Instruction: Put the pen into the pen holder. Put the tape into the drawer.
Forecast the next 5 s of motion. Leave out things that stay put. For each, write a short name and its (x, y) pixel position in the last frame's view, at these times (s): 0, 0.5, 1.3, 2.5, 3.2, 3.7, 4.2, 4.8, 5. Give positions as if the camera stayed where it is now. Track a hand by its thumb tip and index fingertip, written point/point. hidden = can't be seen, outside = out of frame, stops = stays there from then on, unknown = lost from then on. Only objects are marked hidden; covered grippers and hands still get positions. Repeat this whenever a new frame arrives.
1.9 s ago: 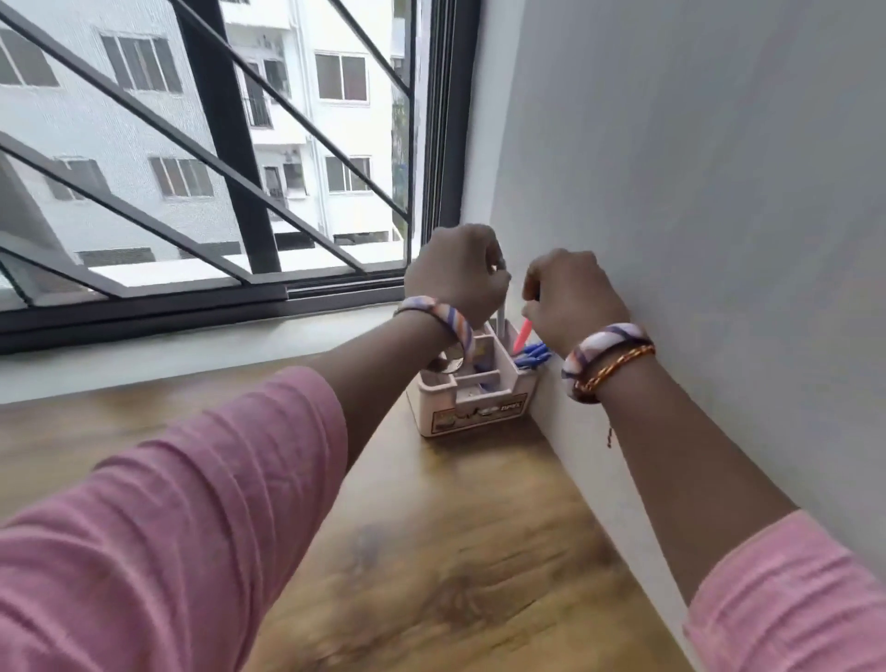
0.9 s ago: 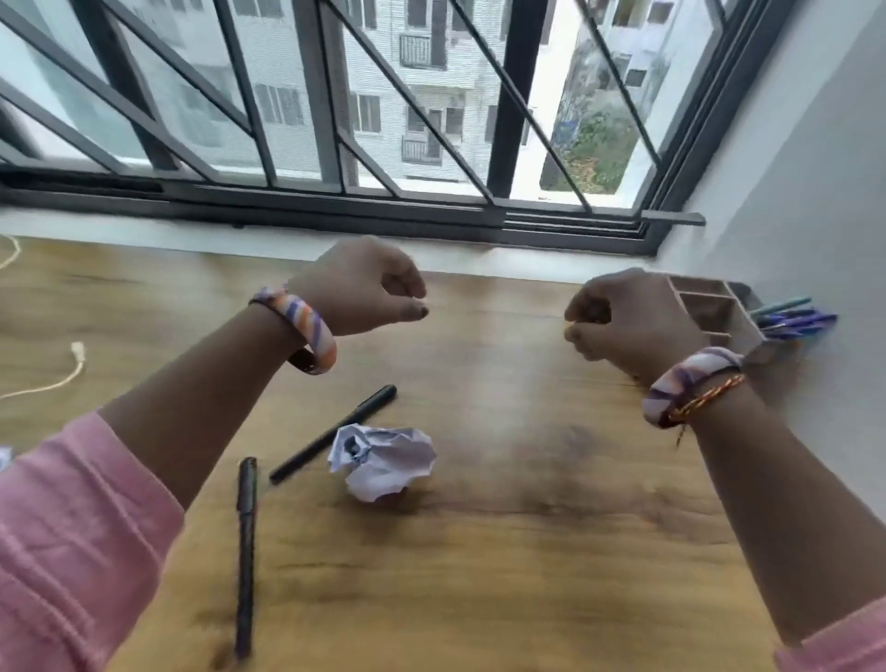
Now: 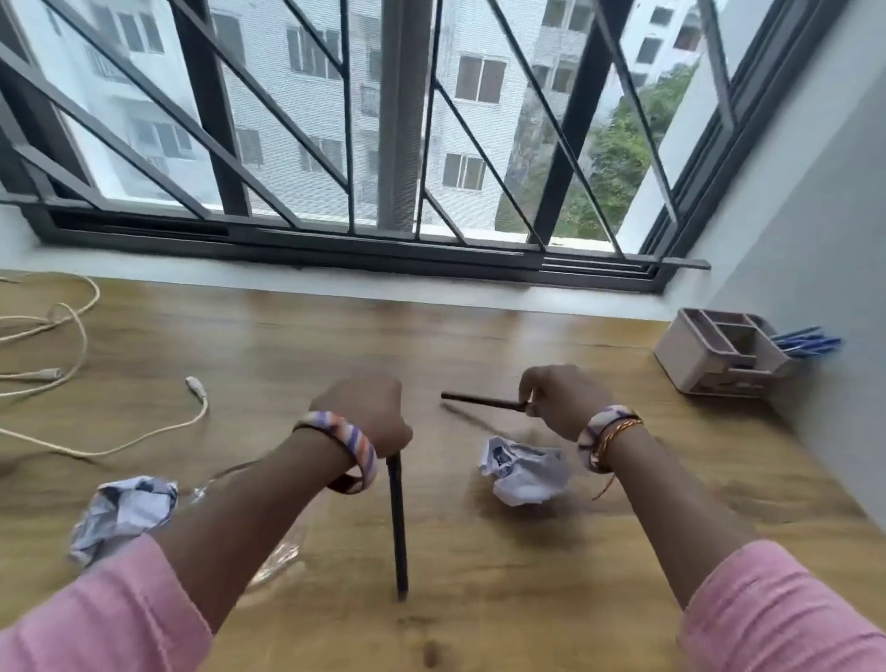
black pen: (397, 515) (724, 262) hidden hidden hidden hidden (686, 364) stops
black pen: (491, 402) (816, 312) hidden hidden hidden hidden (711, 359) stops
glass ashtray: (256, 533) (256, 533) (256, 533) (256, 533) (256, 533) (256, 533) (256, 533) (240, 524) (224, 511)
left hand: (403, 419)/(391, 411) (719, 240)/(713, 230) (699, 320)/(685, 317) outside outside outside outside (47, 653)/outside outside/(31, 597)
right hand: (529, 405)/(518, 402) (857, 291)/(853, 289) (729, 307)/(730, 306) outside outside outside outside (256, 551)/(286, 550) (270, 524)/(275, 530)

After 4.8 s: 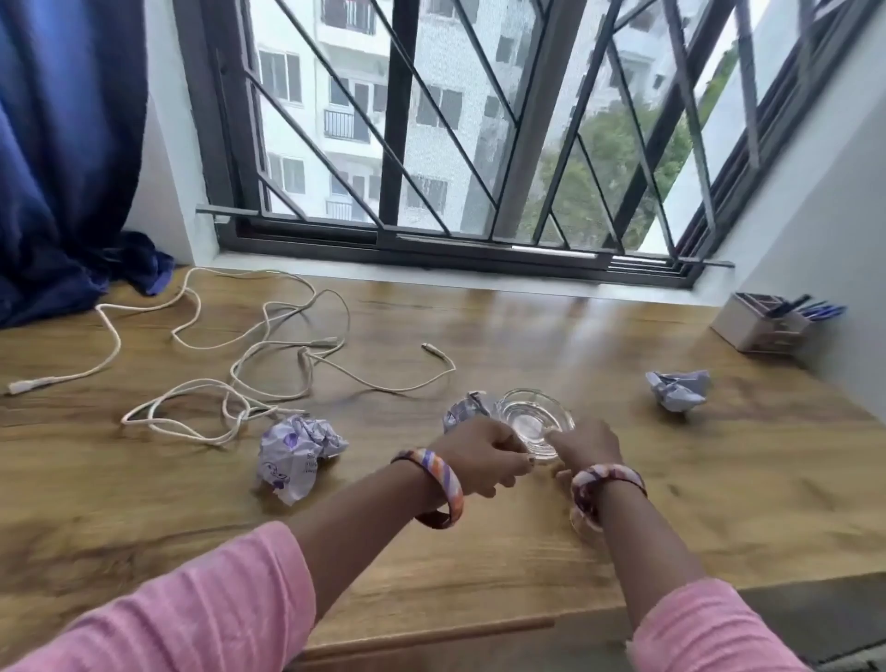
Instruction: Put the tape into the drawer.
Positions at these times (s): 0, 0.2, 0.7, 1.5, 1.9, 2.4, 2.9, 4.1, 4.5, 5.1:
glass ashtray: (534, 423) (524, 414) (110, 400) outside outside outside stops
wooden drawer: (415, 651) (415, 651) (415, 651) (415, 651) (415, 651) (415, 651) (415, 651) (415, 651) (415, 651) outside
left hand: (529, 462)/(528, 466) (515, 429)/(512, 433) (25, 397)/(38, 427) outside outside outside (116, 552)/(139, 541) outside/(181, 653) outside outside
right hand: (547, 438)/(556, 442) (550, 423)/(548, 429) (173, 387)/(164, 381) outside outside outside (178, 552)/(145, 526) outside outside outside

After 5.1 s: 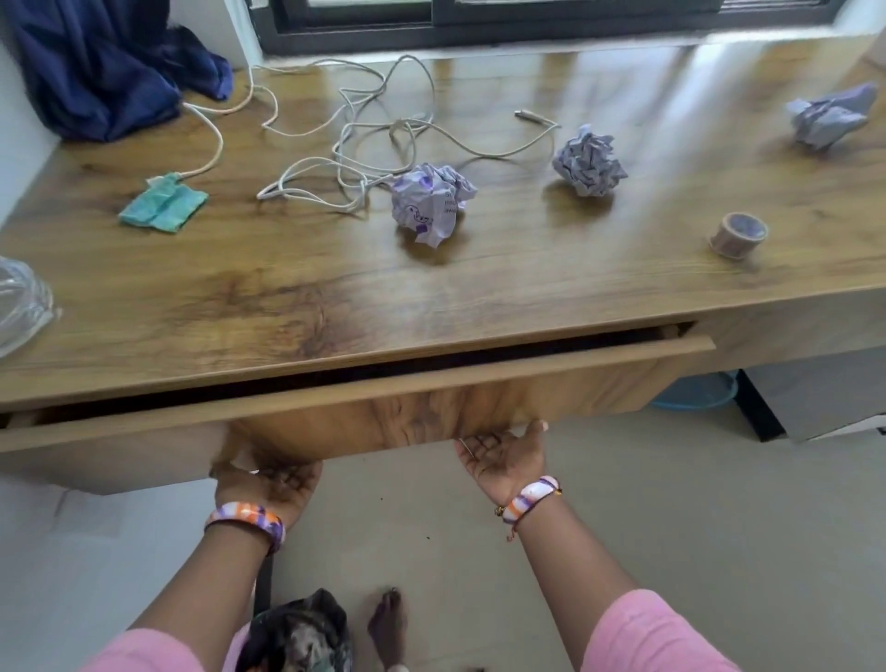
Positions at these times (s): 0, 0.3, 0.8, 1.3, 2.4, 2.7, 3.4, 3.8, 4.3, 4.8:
wooden drawer: (367, 412) (359, 457) (352, 491) (349, 598) (384, 554) stops
roll of brown tape: (738, 234) (738, 234) (738, 234) (738, 234) (738, 234) (738, 234) outside outside outside hidden
left hand: (238, 438)/(289, 435) (356, 560)/(369, 557) (438, 602)/(422, 588) outside (752, 579)/(717, 571) (748, 206)/(734, 238) outside outside outside (279, 370)/(292, 352)
right hand: (538, 414)/(481, 418) (485, 521)/(481, 543) (508, 579)/(501, 565) outside (778, 620)/(741, 595) (753, 226)/(738, 240) (705, 655)/(675, 635) outside outside (350, 398)/(300, 372)

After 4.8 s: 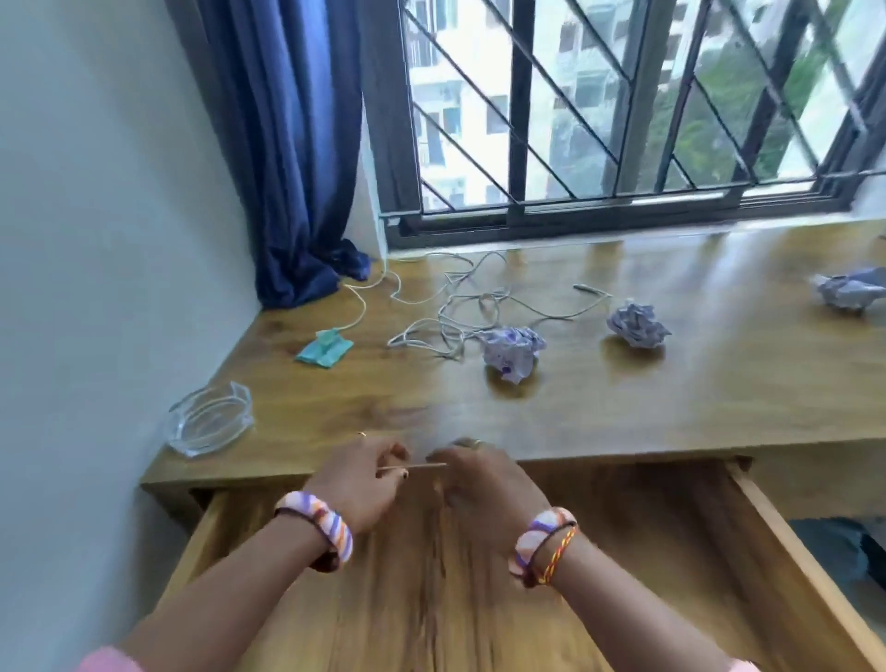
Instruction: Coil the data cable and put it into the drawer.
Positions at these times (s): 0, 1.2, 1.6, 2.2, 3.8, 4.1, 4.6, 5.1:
white data cable: (395, 270) (387, 263) (321, 195) outside hidden outside outside outside
left hand: (404, 466)/(411, 455) (370, 267)/(368, 265) (298, 36)/outside unknown
right hand: (454, 492)/(418, 470) (427, 381)/(419, 369) (470, 413)/(499, 366) (87, 3)/(107, 21) unknown

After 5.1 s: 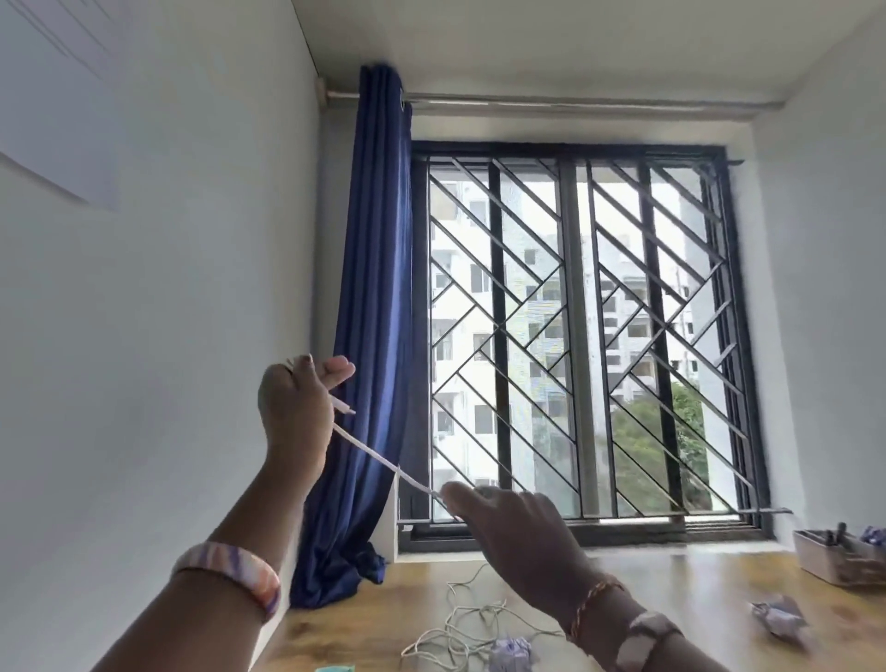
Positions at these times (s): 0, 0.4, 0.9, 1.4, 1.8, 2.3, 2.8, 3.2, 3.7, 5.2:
white data cable: (353, 439) (403, 428) (373, 401) (419, 396) (413, 508) (452, 481) (433, 499) (426, 467) (422, 489) (375, 518)
left hand: (306, 355)/(336, 363) (374, 378)/(398, 422) (390, 389)/(386, 413) (390, 352)/(401, 383) (429, 469)/(418, 521) (438, 433)/(457, 458) (456, 469)/(459, 492) (446, 464)/(447, 463) (430, 479)/(437, 472) (389, 506)/(371, 513)
right hand: (455, 512)/(450, 505) (472, 394)/(489, 403) (435, 438)/(455, 448) (432, 474)/(434, 476) (472, 458)/(478, 466) (439, 475)/(425, 492) (433, 474)/(431, 467) (435, 468)/(429, 465) (434, 465)/(430, 454) (390, 538)/(385, 570)

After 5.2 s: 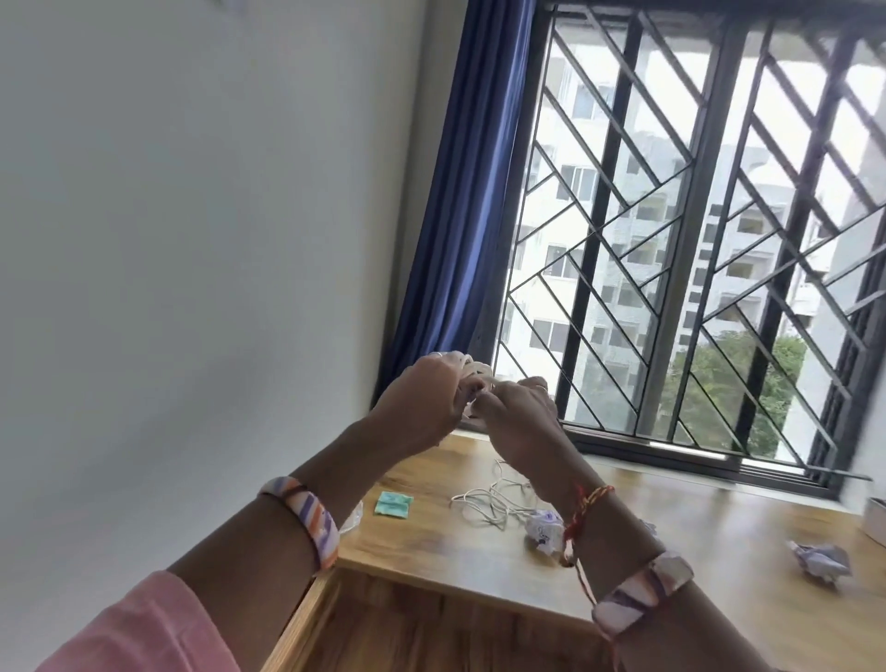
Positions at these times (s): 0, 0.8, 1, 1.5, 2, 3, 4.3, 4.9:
white data cable: (468, 377) (411, 365) (398, 381) (467, 340) (442, 379) (482, 411) (646, 436) (626, 437)
left hand: (484, 368)/(463, 373) (391, 345)/(391, 328) (382, 372)/(393, 364) (455, 325)/(474, 337) (416, 353)/(409, 359) (457, 399)/(462, 417) (638, 422)/(638, 432) (649, 453)/(631, 449)
right hand: (482, 395)/(471, 422) (459, 454)/(484, 492) (495, 470)/(525, 504) (466, 432)/(468, 457) (475, 408)/(470, 435) (478, 429)/(485, 415) (651, 436)/(680, 415) (635, 432)/(642, 419)

